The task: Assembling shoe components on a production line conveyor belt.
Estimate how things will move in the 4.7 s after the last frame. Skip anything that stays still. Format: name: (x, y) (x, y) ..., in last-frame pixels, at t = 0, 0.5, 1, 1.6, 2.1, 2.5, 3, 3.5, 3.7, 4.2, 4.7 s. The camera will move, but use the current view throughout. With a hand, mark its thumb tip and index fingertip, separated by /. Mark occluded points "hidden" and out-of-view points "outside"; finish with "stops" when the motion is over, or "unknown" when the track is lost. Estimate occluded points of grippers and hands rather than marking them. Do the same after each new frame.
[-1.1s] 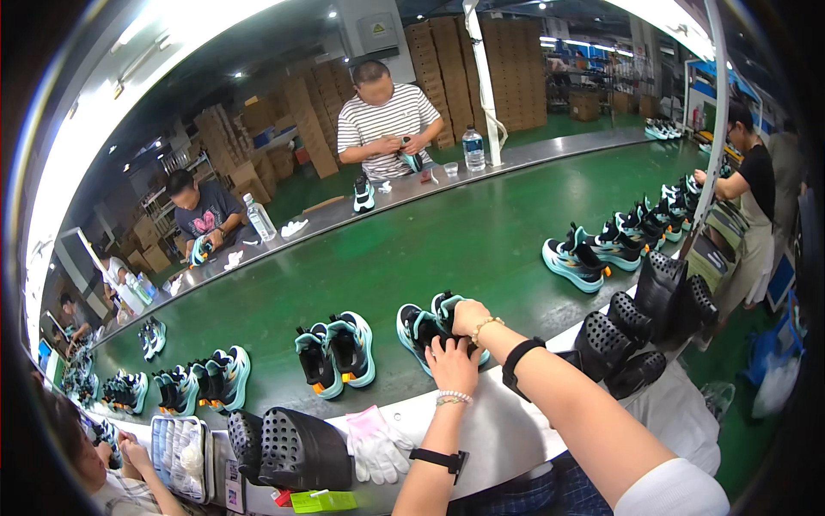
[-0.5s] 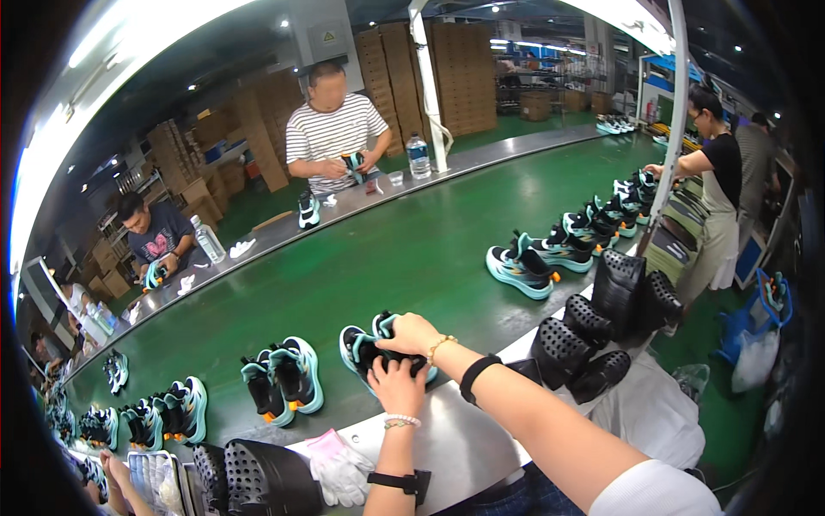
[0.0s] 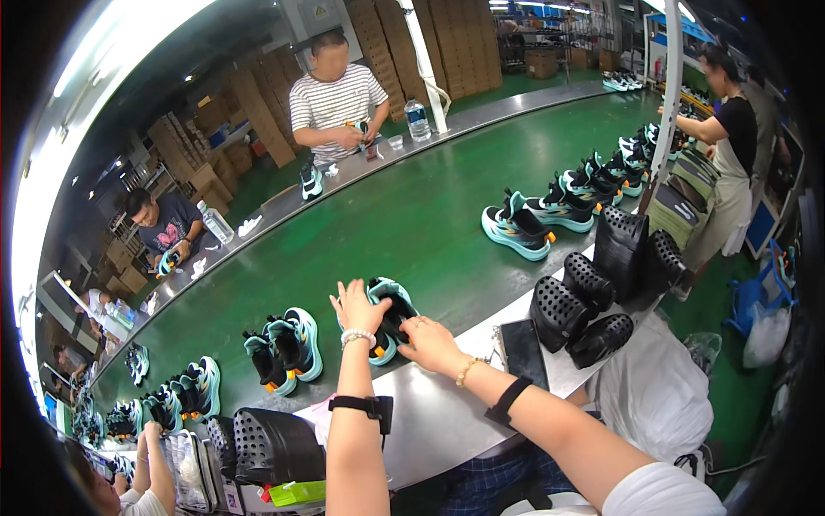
black and teal sneaker: (375, 343) (355, 318) (345, 333) (345, 333) (345, 333) (345, 333) (332, 329) (323, 336) (322, 336) (321, 337) (313, 340)
black and teal sneaker: (394, 308) (399, 307) (384, 318) (384, 318) (384, 318) (370, 327) (360, 320) (356, 323) (355, 324) (353, 325) (341, 328)
left hand: (384, 299)/(359, 279) (397, 309)/(366, 296) (426, 328)/(424, 322) (424, 342)/(431, 338) (397, 344)/(398, 348) (389, 355)/(351, 344) (376, 349)/(343, 339) (367, 354)/(324, 351) unknown
right hand: (403, 346)/(407, 334) (400, 352)/(402, 336) (448, 371)/(455, 389) (450, 380)/(443, 378) (465, 387)/(454, 392) stops

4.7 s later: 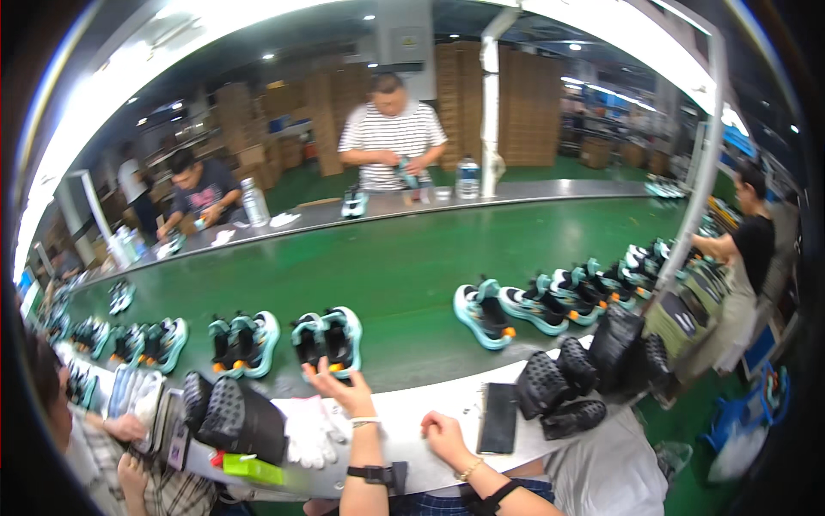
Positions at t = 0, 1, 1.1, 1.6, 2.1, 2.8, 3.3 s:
black and teal sneaker: (311, 343) (288, 353) stops
black and teal sneaker: (342, 341) (319, 346) stops
black and teal sneaker: (483, 316) (483, 316) (483, 316) (483, 316) (483, 316) (452, 320) (454, 336)
left hand: (348, 373)/(322, 359) (354, 372)/(328, 359) (362, 372)/(335, 359) (370, 368)/(367, 366) (372, 370)/(372, 372) (462, 344)/(454, 326) (459, 355)/(453, 346)
right hand: (432, 427)/(422, 427) (435, 425)/(424, 413) (436, 427)/(423, 417) (435, 426)/(420, 423) (437, 427)/(424, 421) (554, 386)/(562, 371) (541, 382)/(568, 384)

